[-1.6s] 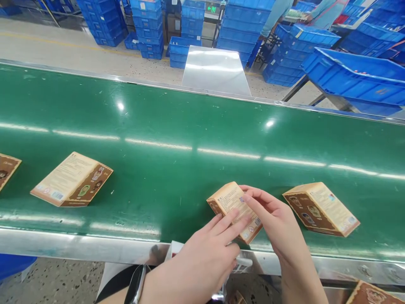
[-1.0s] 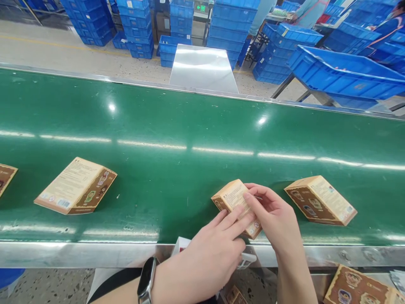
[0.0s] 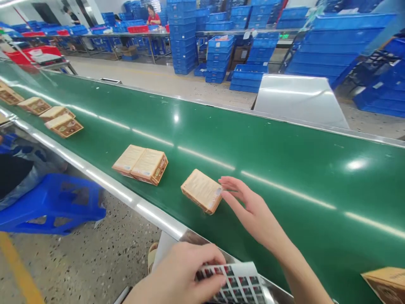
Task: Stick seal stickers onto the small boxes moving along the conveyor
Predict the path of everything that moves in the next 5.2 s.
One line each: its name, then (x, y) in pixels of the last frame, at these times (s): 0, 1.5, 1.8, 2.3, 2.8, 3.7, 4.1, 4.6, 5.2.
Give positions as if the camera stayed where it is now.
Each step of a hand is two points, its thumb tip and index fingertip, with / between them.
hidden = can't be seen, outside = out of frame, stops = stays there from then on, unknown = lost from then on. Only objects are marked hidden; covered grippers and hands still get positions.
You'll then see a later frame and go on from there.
sheet of seal stickers: (233, 284) (261, 295) outside outside (249, 302) (256, 291) (260, 290) (275, 301) outside
small brown and cream box: (202, 191) (246, 216) (259, 222) (280, 232) outside stops
small brown and cream box: (151, 165) (151, 165) (151, 165) (151, 165) (151, 165) (151, 165) (272, 221) (293, 231) (322, 246)
small brown and cream box: (128, 160) (128, 160) (128, 160) (128, 160) (128, 160) (128, 160) (236, 207) (251, 217) (272, 232)
left hand: (219, 279)/(223, 279) (255, 276)/(249, 279) (265, 286)/(260, 290) (281, 301)/(276, 299) (241, 288)/(235, 292) (250, 260)/(246, 277) (252, 274)/(245, 275) (266, 284)/(261, 281) outside
right hand: (223, 192)/(219, 180) (258, 203)/(255, 207) (267, 208)/(270, 220) (287, 207)/(300, 208) (265, 241)/(257, 233) (286, 281)/(271, 280) (287, 216)/(279, 214) (301, 223)/(298, 232) (288, 256)/(298, 207)

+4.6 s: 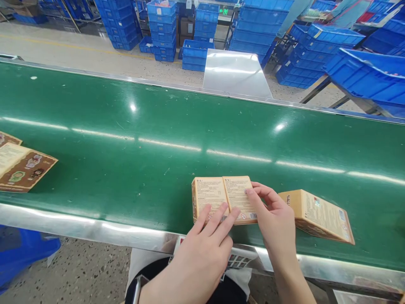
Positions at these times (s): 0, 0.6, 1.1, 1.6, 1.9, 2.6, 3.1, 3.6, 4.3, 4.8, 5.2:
sheet of seal stickers: (237, 258) (260, 288) (221, 270) (217, 273) (219, 273) (267, 271) (282, 277) (237, 271) (200, 257) (212, 268) (203, 279)
small brown and cream box: (240, 199) (260, 203) (300, 214) (300, 214) (300, 214) (300, 214) (300, 214) (300, 214) hidden hidden hidden
small brown and cream box: (209, 198) (229, 203) (229, 203) (229, 203) (229, 203) (261, 209) (276, 209) (308, 226) stops
small brown and cream box: (24, 167) (24, 167) (24, 167) (24, 167) (24, 167) (24, 167) (24, 167) (24, 167) (24, 167) (178, 198) (188, 201)
left hand: (230, 249)/(227, 247) (240, 279)/(239, 285) (204, 258)/(206, 262) (214, 256)/(221, 258) (219, 253)/(223, 258) (251, 264)/(251, 271) (266, 267)/(266, 276) (236, 259)/(238, 251) (182, 229)/(186, 237) (188, 257)/(195, 258) (190, 264)/(194, 270)
right hand: (248, 188)/(248, 195) (243, 218)/(244, 176) (227, 237)/(214, 210) (234, 241)/(219, 245) (241, 250)/(223, 251) (270, 193)/(268, 203) (281, 194)/(289, 195) (250, 252)/(238, 242) (218, 235)/(211, 242) (207, 182)/(208, 187) (204, 185)/(207, 193)

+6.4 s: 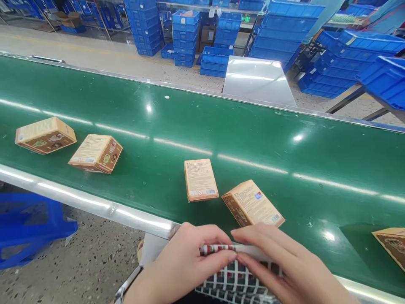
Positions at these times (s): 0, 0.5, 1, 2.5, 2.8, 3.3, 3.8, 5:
sheet of seal stickers: (235, 274) (231, 265) (230, 260) (263, 272) (244, 264) (227, 261) (219, 258) (248, 273)
small brown and cream box: (201, 180) (201, 180) (201, 180) (284, 201) (380, 229) stops
small brown and cream box: (96, 154) (96, 154) (96, 154) (96, 154) (96, 154) (96, 154) (202, 179) (236, 189)
left hand: (231, 257)/(231, 258) (223, 241)/(221, 255) (220, 227)/(219, 243) (262, 255)/(258, 264) (239, 231)/(234, 240) (215, 220)/(217, 240) (196, 227)/(205, 230) (243, 244)/(243, 249)
right hand: (245, 254)/(236, 239) (238, 237)/(233, 245) (250, 232)/(242, 233) (299, 186)/(306, 182) (251, 231)/(241, 223) (230, 224)/(221, 224) (228, 176)/(224, 170) (245, 176)/(253, 172)

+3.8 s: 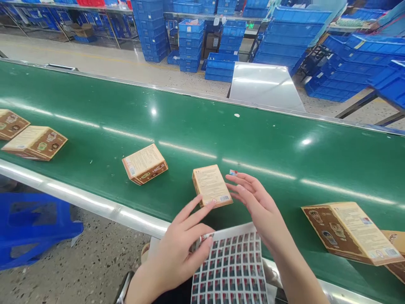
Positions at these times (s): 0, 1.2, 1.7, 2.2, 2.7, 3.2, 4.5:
sheet of seal stickers: (229, 269) (261, 286) (250, 276) (239, 267) (234, 274) (228, 266) (246, 264)
small brown and cream box: (213, 186) (248, 196) (325, 224) stops
small brown and cream box: (145, 164) (145, 164) (145, 164) (145, 164) (145, 164) (226, 182) (401, 238)
left hand: (205, 234)/(213, 237) (254, 254)/(254, 259) (236, 241)/(234, 259) (215, 222)/(212, 245) (218, 241)/(214, 261) (227, 227)/(226, 239) (231, 224)/(223, 246)
right hand: (238, 182)/(232, 176) (255, 182)/(262, 178) (244, 242)/(235, 236) (242, 224)/(235, 218) (226, 171)/(227, 158) (235, 168)/(230, 172) (264, 213)/(258, 208)

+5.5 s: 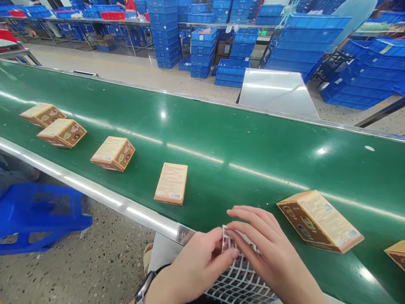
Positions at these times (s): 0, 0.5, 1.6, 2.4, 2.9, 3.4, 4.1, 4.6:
sheet of seal stickers: (239, 272) (192, 258) (218, 272) (259, 278) (234, 257) (229, 262) (229, 272) (228, 288)
small brown and cream box: (171, 183) (171, 183) (224, 205) outside stops
left hand: (232, 244)/(224, 257) (178, 226)/(181, 235) (228, 260)/(230, 269) (240, 258)/(229, 273) (218, 235)/(218, 213) (219, 258)/(212, 240) (216, 254)/(209, 248) (219, 267)/(211, 279)
right hand: (235, 230)/(227, 231) (230, 187)/(225, 180) (229, 187)/(230, 196) (274, 202)/(267, 196) (243, 241)/(232, 224) (242, 244)/(233, 231) (243, 245)/(245, 260) (238, 262)/(241, 279)

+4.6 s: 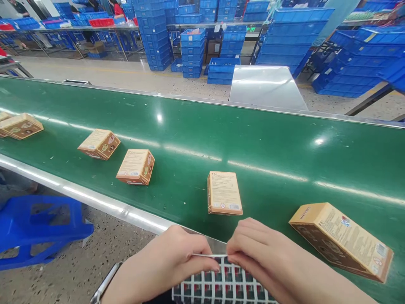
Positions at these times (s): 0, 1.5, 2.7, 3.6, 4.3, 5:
sheet of seal stickers: (223, 281) (236, 275) (268, 290) (252, 276) (244, 273) (259, 284)
small brown and cream box: (225, 193) (225, 193) (321, 216) outside stops
small brown and cream box: (136, 166) (136, 166) (136, 166) (136, 166) (264, 200) (286, 206)
left hand: (215, 262)/(207, 274) (241, 243)/(239, 253) (306, 271)/(294, 267) (253, 230)/(253, 245) (255, 246)/(251, 253) (280, 257)/(277, 255)
right hand: (232, 256)/(235, 272) (297, 234)/(290, 234) (336, 206)/(351, 205) (287, 241)/(269, 236) (275, 185)/(267, 194) (299, 194)/(312, 192)

